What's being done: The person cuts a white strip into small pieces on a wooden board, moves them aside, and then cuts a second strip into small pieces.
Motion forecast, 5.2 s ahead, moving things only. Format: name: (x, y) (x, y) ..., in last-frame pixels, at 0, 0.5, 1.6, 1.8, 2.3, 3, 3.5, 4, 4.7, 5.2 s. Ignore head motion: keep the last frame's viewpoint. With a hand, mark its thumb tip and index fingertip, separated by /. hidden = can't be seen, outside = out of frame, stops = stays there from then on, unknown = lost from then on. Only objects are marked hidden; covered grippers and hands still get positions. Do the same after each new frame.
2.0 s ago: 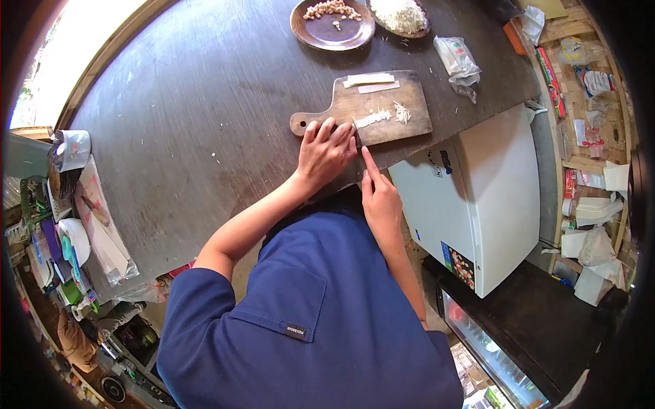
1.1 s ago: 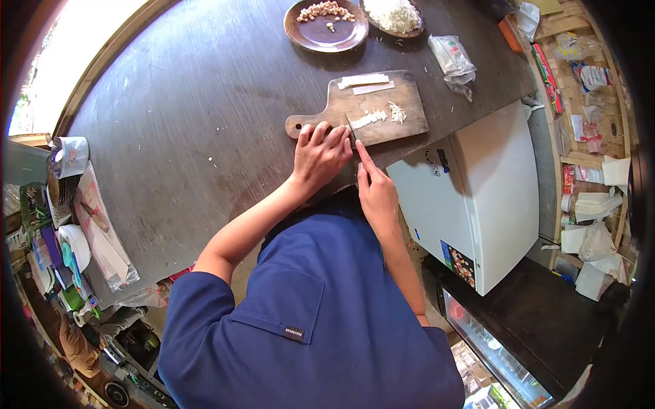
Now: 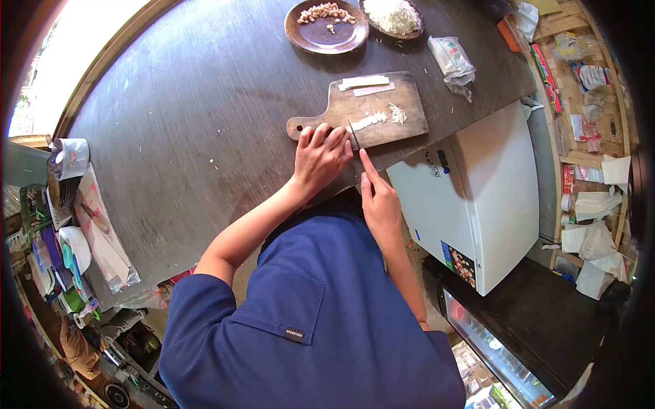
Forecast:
left hand: (345, 144)/(345, 134) (343, 144)/(345, 134) (347, 133)/(349, 127) stops

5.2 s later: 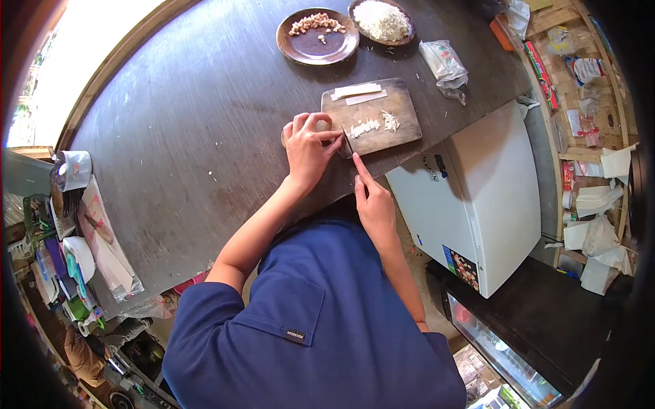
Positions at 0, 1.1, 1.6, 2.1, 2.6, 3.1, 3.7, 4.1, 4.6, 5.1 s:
small kitchen knife: (352, 150) (351, 145) (352, 154) (353, 150) (357, 159) (375, 142) (411, 138) (399, 139) (389, 139) (388, 158)
small white cut pieces: (365, 128) (365, 128) (365, 128) (365, 128) (361, 129) (374, 121) (387, 121) stops
white strip: (366, 98) (366, 98) (366, 98) (366, 98) (366, 98) (366, 98) (366, 98) (371, 96) (364, 105) (349, 126)
left hand: (338, 140)/(339, 133) (339, 143)/(338, 138) (339, 146)/(339, 140) (340, 144)/(339, 139) (338, 139)/(336, 134) (331, 136)/(329, 125) (347, 130)/(345, 117) (361, 105)/(358, 97) (351, 116)/(350, 108) (346, 137)/(345, 123)
right hand: (355, 179)/(354, 154) (355, 172)/(354, 148) (360, 183)/(358, 159) (362, 180)/(358, 156) (365, 190)/(361, 166) (380, 171)/(381, 149) (408, 158)/(411, 139) (401, 163)/(402, 142) (391, 164)/(391, 144) (398, 181)/(395, 160)

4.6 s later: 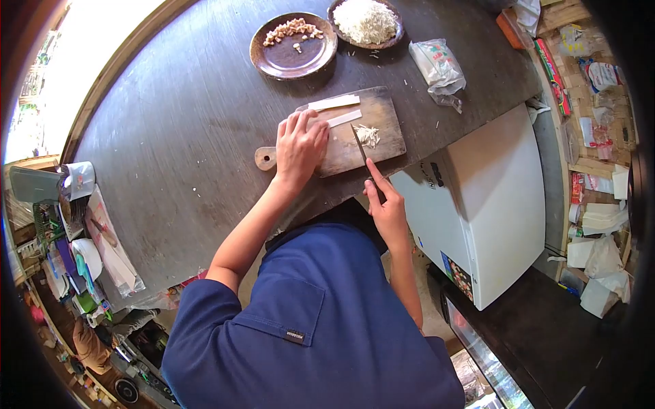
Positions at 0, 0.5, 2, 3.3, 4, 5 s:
small kitchen knife: (365, 156) (364, 176) (362, 162) (355, 160) stops
white strip: (340, 120) (322, 144) (336, 152) stops
left hand: (325, 132)/(324, 124) (319, 155)/(318, 141) (337, 165)/(347, 147) (336, 168)/(345, 149) (337, 165)/(346, 147) (346, 173)/(343, 150)
right hand: (367, 183)/(368, 161) (373, 202)/(371, 179) (367, 189)/(364, 164) stops

